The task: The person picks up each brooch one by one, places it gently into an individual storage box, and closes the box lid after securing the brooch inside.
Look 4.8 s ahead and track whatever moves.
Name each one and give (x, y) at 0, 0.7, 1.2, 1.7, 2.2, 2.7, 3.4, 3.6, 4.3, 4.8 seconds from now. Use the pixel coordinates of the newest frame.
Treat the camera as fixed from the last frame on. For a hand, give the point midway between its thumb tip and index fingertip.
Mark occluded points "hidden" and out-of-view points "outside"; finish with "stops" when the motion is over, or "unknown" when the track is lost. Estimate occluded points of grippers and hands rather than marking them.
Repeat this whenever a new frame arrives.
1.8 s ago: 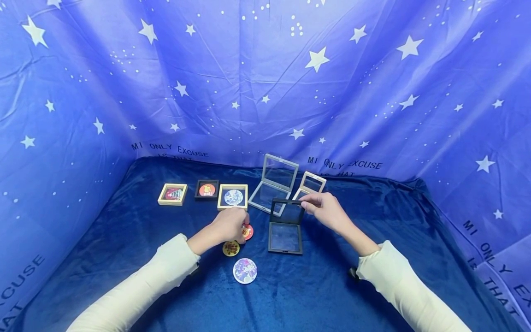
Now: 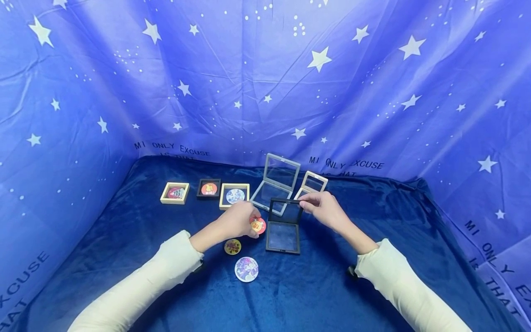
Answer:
red round brooch with gold crest: (258, 226) (272, 225) (281, 228) (285, 228) (286, 231) (286, 232) stops
left hand: (266, 229) (281, 228) (289, 231) (293, 231) (293, 237) (295, 236) (296, 237) (295, 239) stops

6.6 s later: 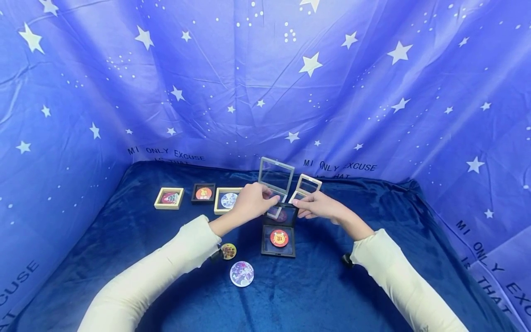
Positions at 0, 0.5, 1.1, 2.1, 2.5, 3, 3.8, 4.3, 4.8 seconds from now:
left hand: (283, 198) (276, 207) (277, 210) (278, 210) (277, 209) (276, 211) (276, 221) (275, 227) (275, 234)
right hand: (300, 205) (301, 207) (300, 209) (299, 212) (298, 211) (299, 211) (299, 220) (298, 227) (296, 231)

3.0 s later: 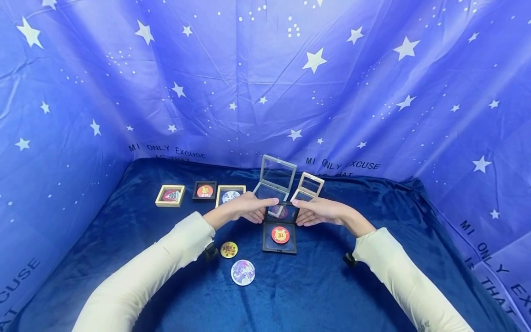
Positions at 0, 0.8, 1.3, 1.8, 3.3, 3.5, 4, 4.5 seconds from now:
left hand: (278, 209) (278, 220) (277, 226) (277, 233) (273, 244) stops
right hand: (301, 210) (301, 219) (300, 226) (298, 230) (297, 238) stops

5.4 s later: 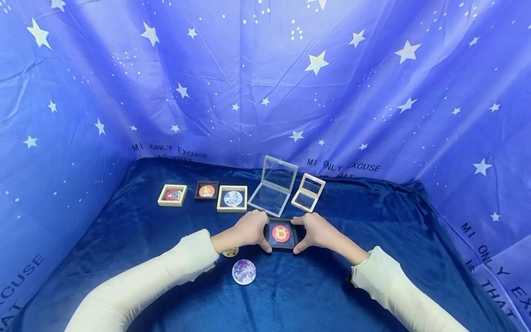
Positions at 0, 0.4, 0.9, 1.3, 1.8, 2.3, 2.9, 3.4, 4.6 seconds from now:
red round brooch with gold crest: (281, 233) (281, 233) (281, 233) (281, 233) (281, 234) (279, 232) (254, 220) (215, 210) (186, 219)
large black hinged display box: (281, 234) (281, 234) (281, 235) (281, 235) (281, 234) (278, 234) (253, 221) (214, 212) (184, 220)
left hand: (276, 244) (276, 230) (271, 235) (272, 236) (272, 236) (270, 235) (245, 219) (205, 209) (175, 219)
right hand: (298, 238) (299, 237) (299, 227) (311, 203) (330, 181) (336, 178) (336, 181) (334, 181) (332, 183)

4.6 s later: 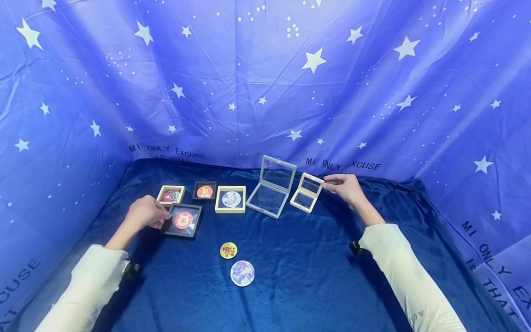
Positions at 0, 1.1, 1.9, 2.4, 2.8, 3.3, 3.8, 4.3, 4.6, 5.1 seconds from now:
small cream hinged display box: (307, 193) (307, 193) (307, 193) (308, 193) (313, 192) (312, 190) (303, 191) (285, 206) (279, 214) (276, 222)
left hand: (173, 220) (170, 220) (170, 220) (171, 220) (170, 220) (173, 214) (195, 206) (220, 214) (231, 223) (240, 236)
right hand: (331, 183) (330, 182) (329, 183) (330, 182) (334, 180) (335, 176) (325, 176) (305, 190) (298, 198) (295, 206)

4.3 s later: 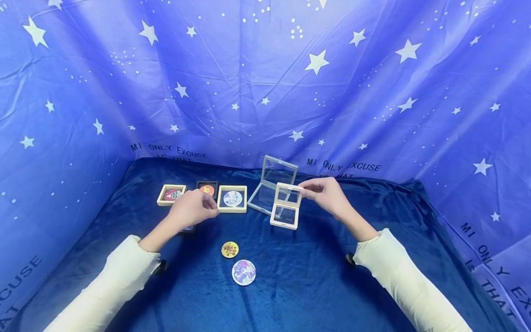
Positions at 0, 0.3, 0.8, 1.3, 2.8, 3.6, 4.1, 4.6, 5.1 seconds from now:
small cream hinged display box: (286, 206) (280, 214) (277, 221) (276, 225) stops
small yellow round brooch: (230, 249) (230, 249) (230, 249) (230, 249) (232, 246) (233, 243) (240, 235) (252, 227) (266, 227)
left hand: (222, 213) (233, 223) (241, 236) (242, 248) (240, 250) (241, 246) (248, 238) (261, 230) (276, 232)
right hand: (307, 190) (300, 199) (296, 206) (295, 210) stops

